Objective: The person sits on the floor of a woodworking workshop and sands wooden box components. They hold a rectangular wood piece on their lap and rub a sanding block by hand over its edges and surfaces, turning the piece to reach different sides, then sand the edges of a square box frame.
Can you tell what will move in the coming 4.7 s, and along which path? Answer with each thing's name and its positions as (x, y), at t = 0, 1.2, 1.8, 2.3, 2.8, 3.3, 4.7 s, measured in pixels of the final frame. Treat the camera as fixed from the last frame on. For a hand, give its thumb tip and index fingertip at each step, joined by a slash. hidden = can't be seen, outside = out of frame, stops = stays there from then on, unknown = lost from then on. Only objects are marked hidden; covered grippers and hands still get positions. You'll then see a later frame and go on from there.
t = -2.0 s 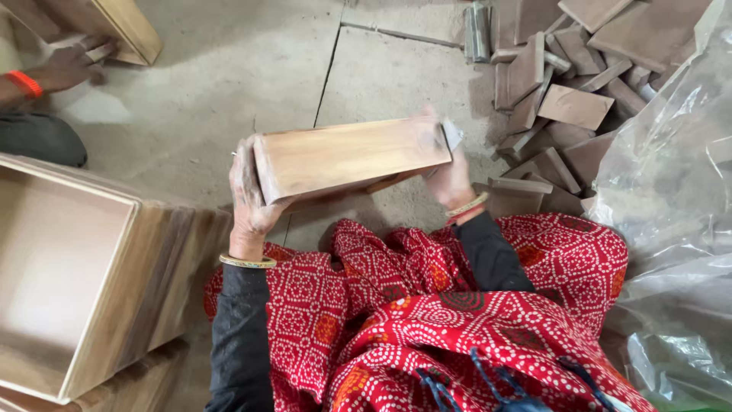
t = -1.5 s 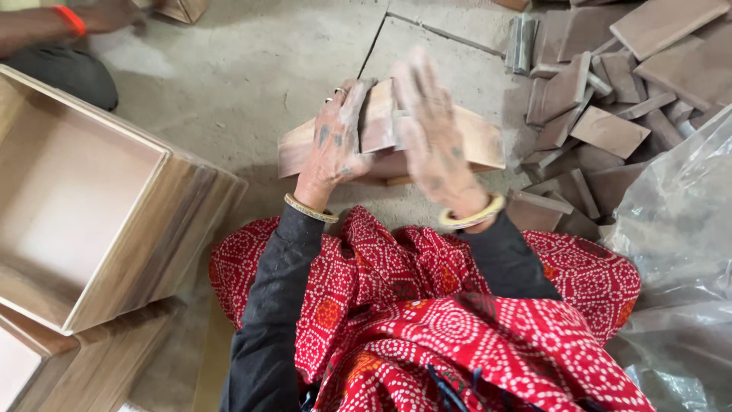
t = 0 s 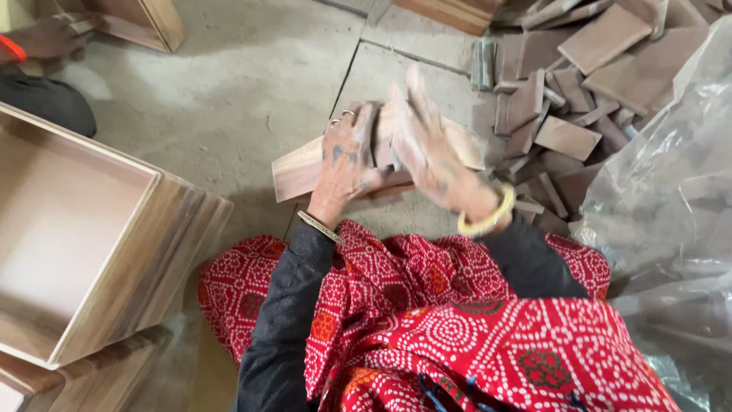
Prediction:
square wooden box: (380, 154) (374, 161) (373, 171) (370, 166) (364, 171) (377, 179) (370, 184)
gray sanding block: (395, 151) (372, 177) (381, 127) (377, 191) (360, 160) (350, 150) (352, 155)
left hand: (392, 156)/(378, 103) (369, 168)/(361, 118) (369, 180)/(361, 126) (369, 183)/(366, 127) (352, 174)/(343, 131) (361, 174)/(353, 136) (354, 192)/(325, 140)
right hand: (401, 130)/(406, 71) (372, 168)/(361, 148) (375, 120)/(374, 101) (378, 181)/(361, 172) (372, 164)/(357, 146) (368, 148)/(350, 134) (382, 149)/(365, 131)

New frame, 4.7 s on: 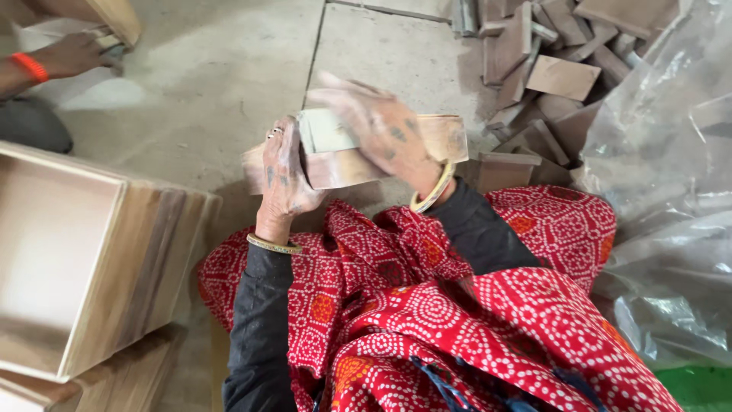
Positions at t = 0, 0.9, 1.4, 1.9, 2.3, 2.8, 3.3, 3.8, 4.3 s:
square wooden box: (349, 158) (338, 199) (344, 188) (344, 183) (334, 175) (310, 154) (343, 132) (350, 142) (371, 146)
gray sanding block: (327, 129) (285, 78) (282, 78) (282, 77) (334, 68) (390, 79) (396, 93) (347, 122) (343, 127)
left hand: (333, 169)/(293, 118) (255, 234)/(254, 215) (256, 215)/(256, 204) (253, 212)/(258, 200) (266, 205)/(247, 191) (283, 197)/(222, 161) (327, 162)/(269, 121) (327, 160)/(288, 119) (344, 159)/(324, 111)
right hand: (353, 119)/(334, 102) (374, 125)/(373, 116) (317, 107)/(308, 87) (303, 89)/(299, 68) (354, 73)/(351, 66) (438, 78)/(433, 73) (413, 100)/(408, 62) (362, 147)/(355, 92) (359, 163)/(355, 95)

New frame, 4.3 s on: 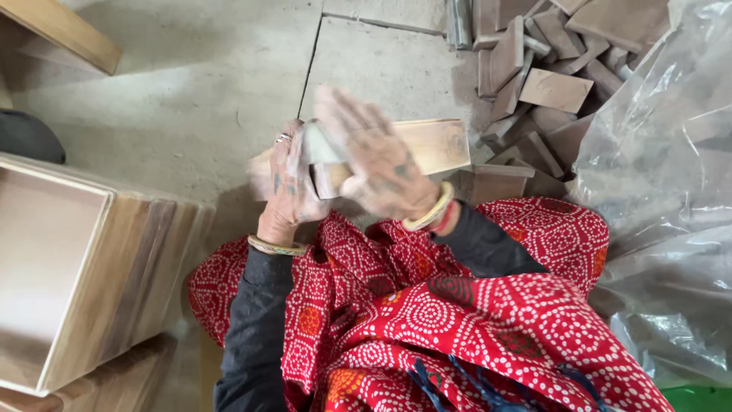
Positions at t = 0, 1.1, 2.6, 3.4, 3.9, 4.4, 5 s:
square wooden box: (360, 160) (363, 142) (363, 158) (359, 190) (363, 163) (369, 177) (382, 175)
gray sanding block: (325, 144) (356, 165) (387, 132) (432, 117) (451, 86) (452, 119) (453, 117)
left hand: (333, 173)/(312, 126) (333, 169)/(281, 128) (348, 180)/(317, 144) (333, 243)/(300, 205) (339, 224)/(284, 166) (388, 179)/(395, 124) (369, 194)/(382, 132)
right hand: (345, 178)/(341, 110) (340, 194)/(337, 140) (401, 165)/(397, 123) (439, 115)/(429, 133) (438, 115)/(458, 86) (432, 143)/(460, 102) (450, 128)/(440, 94)

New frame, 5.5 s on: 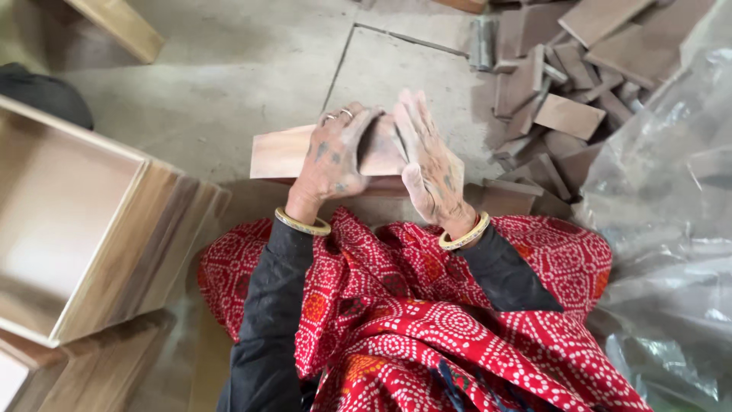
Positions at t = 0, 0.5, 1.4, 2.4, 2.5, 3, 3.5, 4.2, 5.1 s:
square wooden box: (368, 154) (345, 165) (341, 160) (342, 163) (337, 170) (344, 171) (346, 155) (331, 160) (346, 154)
gray sanding block: (400, 142) (337, 148) (306, 120) (330, 121) (324, 142) (315, 149) (335, 132) (413, 127) (365, 137)
left hand: (358, 163)/(369, 110) (360, 168)/(360, 114) (334, 161)/(329, 108) (343, 173)/(332, 111) (342, 170)/(332, 108) (328, 176)/(309, 118) (316, 175)/(281, 122) (290, 181)/(247, 130) (325, 169)/(281, 118)
right hand: (406, 166)/(401, 109) (358, 172)/(331, 127) (343, 155)/(316, 124) (344, 165)/(329, 127) (348, 179)/(333, 132) (316, 169)/(332, 137) (341, 139)/(341, 91) (419, 133)/(431, 104) (390, 150)/(376, 120)

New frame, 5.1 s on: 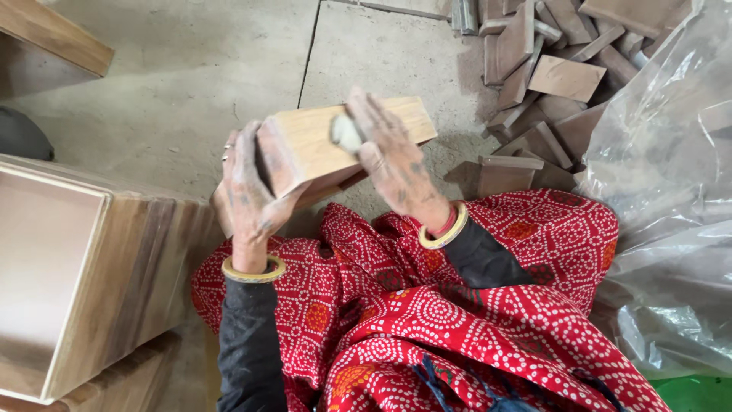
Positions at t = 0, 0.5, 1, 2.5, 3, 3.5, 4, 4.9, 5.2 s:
square wooden box: (329, 151) (325, 159) (352, 155) (315, 170) (314, 179) (344, 167) (331, 150) (332, 116) (329, 117)
gray sanding block: (347, 133) (391, 125) (433, 117) (340, 154) (391, 112) (414, 121) (415, 94) (407, 139) (397, 123)
left hand: (309, 170)/(252, 121) (273, 211)/(219, 169) (327, 210)/(271, 131) (304, 196)/(266, 149) (261, 219)/(221, 178) (303, 195)/(289, 160) (297, 173)/(248, 134) (275, 117)/(264, 105) (293, 140)/(258, 122)
right hand: (375, 145)/(356, 111) (425, 116)/(416, 100) (438, 131)/(434, 104) (346, 147)/(332, 110) (403, 105)/(383, 106) (435, 121)/(426, 98) (431, 100)/(419, 85) (413, 119)/(417, 117) (394, 133)/(417, 107)

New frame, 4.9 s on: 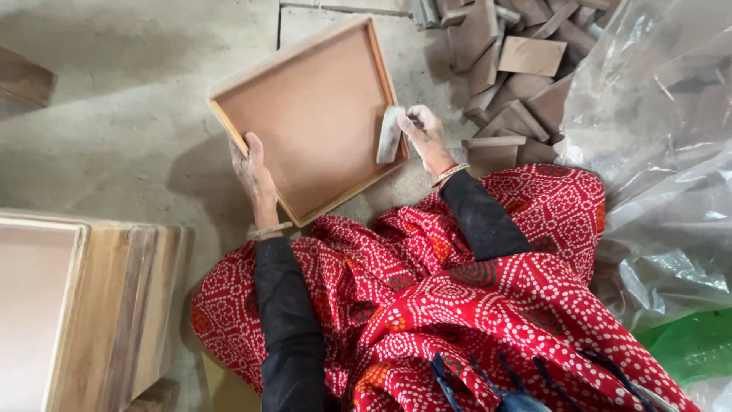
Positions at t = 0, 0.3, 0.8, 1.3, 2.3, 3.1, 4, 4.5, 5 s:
square wooden box: (311, 120) (308, 121) (314, 131) (317, 130) (320, 148) (325, 152) (325, 143) (326, 147) (325, 152)
gray sanding block: (390, 134) (377, 119) (372, 125) (412, 162) (399, 165) (396, 145) (414, 164) (381, 105) (348, 44)
left hand: (252, 127)/(238, 117) (273, 150)/(231, 136) (279, 151)/(243, 135) (276, 151)/(242, 133) (272, 157)/(245, 149) (274, 165)/(253, 160) (278, 156)/(249, 139) (278, 167)/(258, 166) (278, 170)/(261, 170)
right hand: (394, 112)/(396, 111) (377, 129)/(395, 101) (359, 135)/(375, 107) (419, 159)/(419, 157) (403, 167)/(414, 171) (396, 144)/(413, 152) (417, 168)/(425, 172) (386, 108)/(395, 114) (341, 41)/(360, 43)

